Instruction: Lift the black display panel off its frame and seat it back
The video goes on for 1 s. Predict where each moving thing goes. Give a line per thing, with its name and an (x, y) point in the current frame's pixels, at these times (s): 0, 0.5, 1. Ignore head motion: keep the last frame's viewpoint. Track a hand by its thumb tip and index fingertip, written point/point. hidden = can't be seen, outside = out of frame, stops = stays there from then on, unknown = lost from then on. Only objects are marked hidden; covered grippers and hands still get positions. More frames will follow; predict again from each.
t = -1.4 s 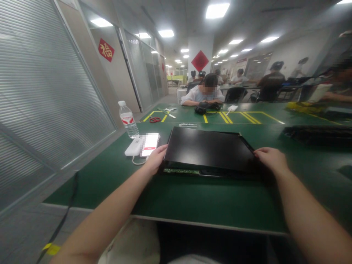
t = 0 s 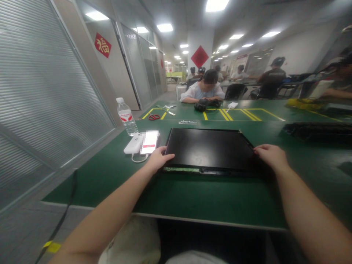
left hand: (176, 156)/(172, 150) (177, 156)/(173, 149) (178, 152)/(175, 143)

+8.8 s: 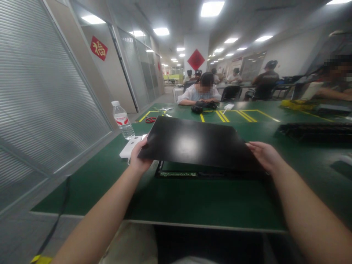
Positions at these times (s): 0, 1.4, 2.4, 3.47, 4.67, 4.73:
black display panel: (197, 142) (206, 147) (204, 147) (205, 147) (206, 149) (206, 150)
left hand: (148, 139)/(151, 134) (169, 149)/(171, 136) (166, 147)/(168, 138) (166, 146)/(168, 143) unknown
right hand: (246, 145)/(243, 145) (252, 146)/(252, 147) (249, 149)/(250, 150) stops

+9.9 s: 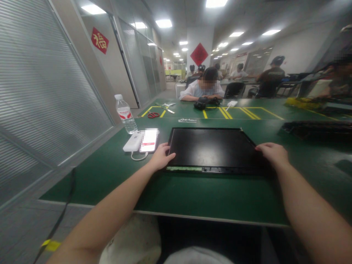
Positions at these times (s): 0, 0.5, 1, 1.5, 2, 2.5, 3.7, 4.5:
left hand: (174, 154)/(174, 150) (174, 154)/(173, 151) (174, 154)/(173, 151) (171, 154)/(172, 148) (168, 152)/(169, 151) (168, 150)/(172, 147) (174, 144)/(168, 139) (169, 149)/(172, 147)

